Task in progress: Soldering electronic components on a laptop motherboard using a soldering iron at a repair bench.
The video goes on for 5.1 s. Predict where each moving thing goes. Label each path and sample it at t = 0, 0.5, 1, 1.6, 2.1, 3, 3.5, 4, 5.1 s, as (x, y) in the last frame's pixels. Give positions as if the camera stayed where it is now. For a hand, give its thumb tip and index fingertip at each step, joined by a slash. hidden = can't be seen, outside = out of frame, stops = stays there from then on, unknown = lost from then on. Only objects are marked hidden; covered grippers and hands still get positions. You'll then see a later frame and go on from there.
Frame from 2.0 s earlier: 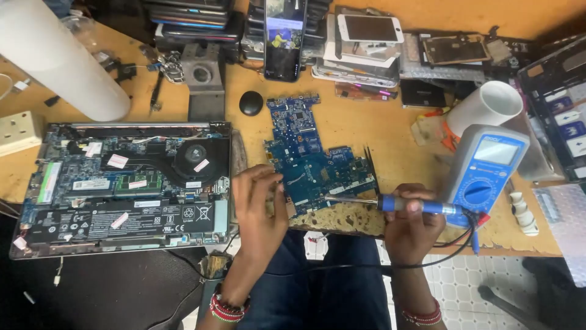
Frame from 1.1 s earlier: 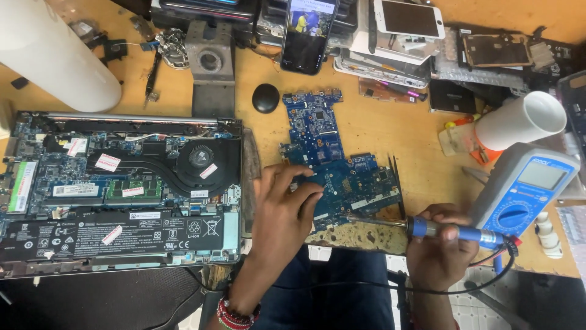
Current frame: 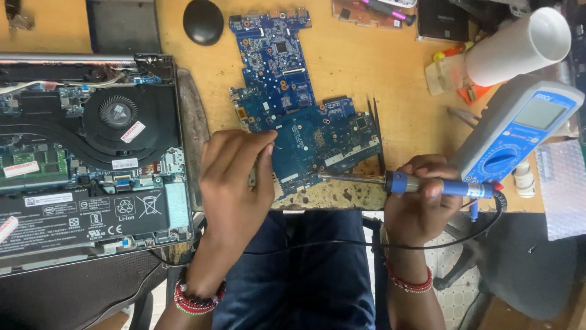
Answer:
short piece of solder wire: (277, 147) (285, 151) stops
left hand: (265, 144)/(277, 135) (275, 148)/(285, 144) stops

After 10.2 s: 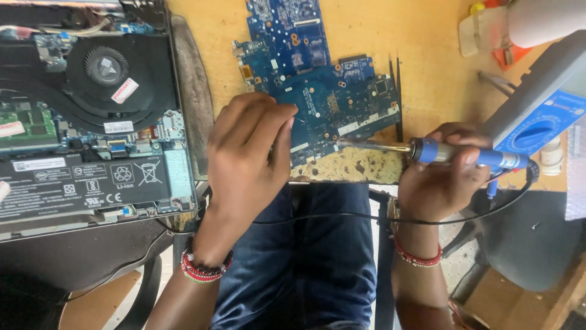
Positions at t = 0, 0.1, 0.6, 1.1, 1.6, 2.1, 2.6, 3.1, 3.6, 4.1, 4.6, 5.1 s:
blue-handled soldering iron: (440, 152) (441, 153) (441, 156) (440, 155) (437, 154) (436, 156) (436, 160) (432, 158) (436, 163) (433, 158) stops
short piece of solder wire: (299, 120) (298, 120) (301, 124) (298, 125) (293, 128) (286, 132) stops
left hand: (290, 116)/(294, 114) (289, 118)/(295, 114) (294, 124)/(296, 117) (292, 120)/(296, 120) (278, 118)/(293, 127) (276, 127)/(293, 127) (276, 126)/(292, 126) (273, 125)/(291, 124) stops
right hand: (466, 153)/(452, 148) (466, 153)/(455, 150) (466, 156)/(457, 150) (464, 154)/(450, 148) (461, 155)/(451, 148) (469, 157)/(450, 150) (469, 162)/(455, 154) (464, 161)/(453, 154) (470, 167)/(457, 158) (467, 165)/(455, 154) (464, 164)/(450, 153) (463, 161)/(450, 151)

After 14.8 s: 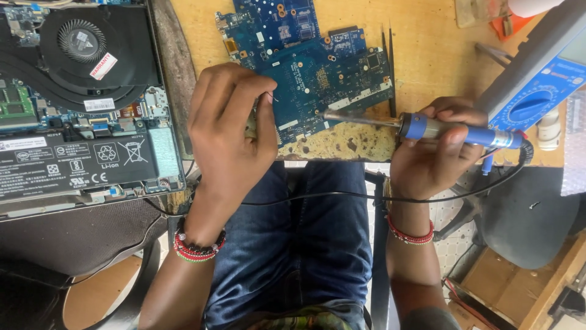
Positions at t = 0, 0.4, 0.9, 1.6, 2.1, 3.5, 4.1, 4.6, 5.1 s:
right hand: (458, 132)/(445, 121) (453, 134)/(443, 125) (451, 134)/(440, 126) stops

